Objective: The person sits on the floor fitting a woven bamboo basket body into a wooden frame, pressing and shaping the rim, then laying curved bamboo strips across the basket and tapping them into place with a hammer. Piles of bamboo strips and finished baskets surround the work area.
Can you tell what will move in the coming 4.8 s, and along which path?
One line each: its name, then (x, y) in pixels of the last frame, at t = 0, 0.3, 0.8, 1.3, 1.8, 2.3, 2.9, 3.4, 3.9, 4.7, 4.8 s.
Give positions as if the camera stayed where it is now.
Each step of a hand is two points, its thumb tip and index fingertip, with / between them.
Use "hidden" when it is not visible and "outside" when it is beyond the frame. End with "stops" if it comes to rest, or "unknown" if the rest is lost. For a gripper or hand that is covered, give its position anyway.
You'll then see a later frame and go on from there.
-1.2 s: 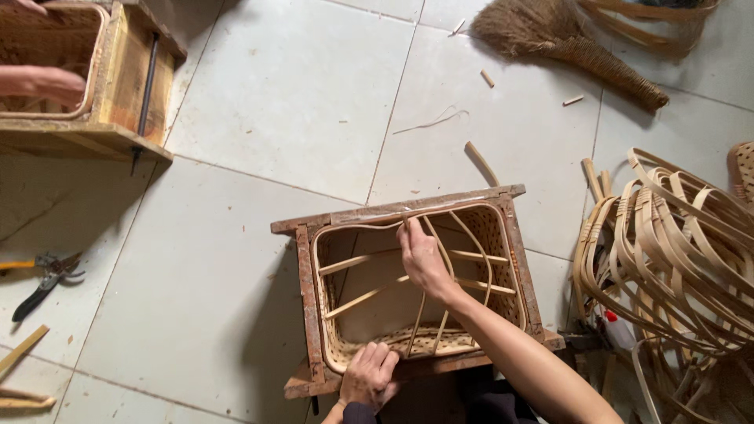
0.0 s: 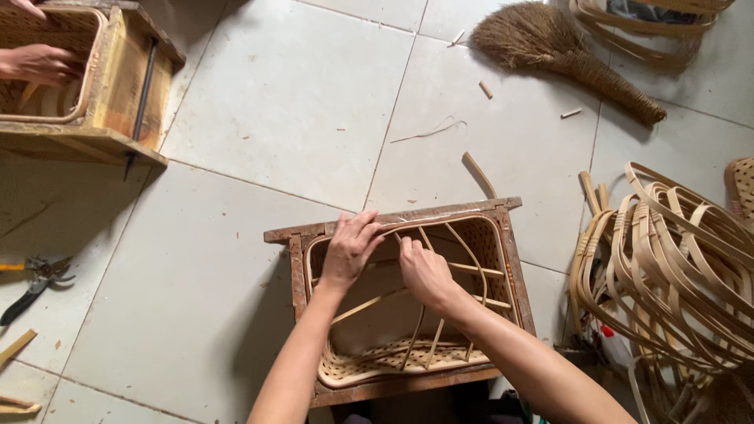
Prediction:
short wide bamboo strip: (479, 177) (479, 177) (479, 177) (482, 188) (467, 115) (397, 271) (394, 285) (403, 289) (404, 289) (402, 297) (402, 297)
left hand: (380, 236)/(378, 225) (366, 241)/(365, 232) (367, 240)/(365, 235) (363, 256)/(366, 246) (367, 248)/(367, 239) (375, 235)/(374, 227) (374, 235)/(373, 229) (375, 234)/(375, 226) (378, 235)/(377, 229) (359, 381)/(362, 365) (356, 377)/(359, 368)
right hand: (406, 254)/(407, 242) (382, 240)/(376, 209) (385, 236)/(378, 216) (456, 162)/(463, 153) (455, 111)/(455, 96) (389, 233)/(387, 235) (379, 244)/(383, 246) (394, 253)/(397, 251) (396, 256)/(398, 251) (391, 386)/(377, 358) (387, 383)/(376, 361)

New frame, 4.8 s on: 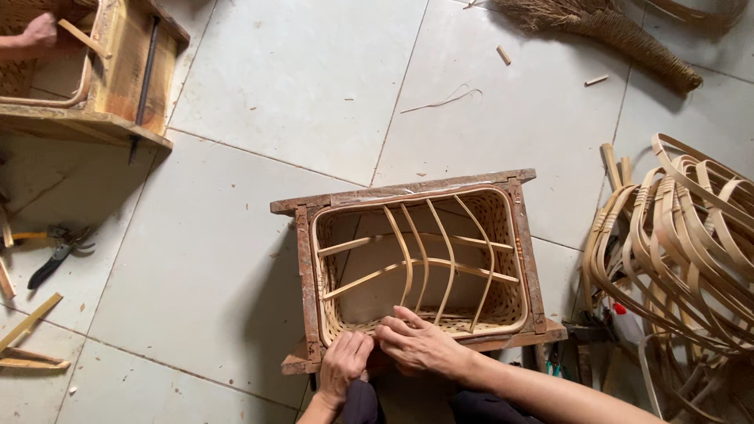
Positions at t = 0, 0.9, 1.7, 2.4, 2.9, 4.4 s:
hammer with wooden handle: hidden (579, 373) (570, 359) (647, 355) (490, 340) (550, 266)
left hand: (365, 348)/(367, 339) (361, 350)/(357, 346) (357, 355)/(377, 338) (368, 349)/(390, 325) (369, 343)/(392, 322) (322, 325)/(293, 291)
right hand: (395, 355)/(384, 334) (524, 344)/(540, 332) (575, 354)/(577, 355) (640, 359)/(633, 354) (517, 355)/(502, 339) (555, 283)/(557, 283)

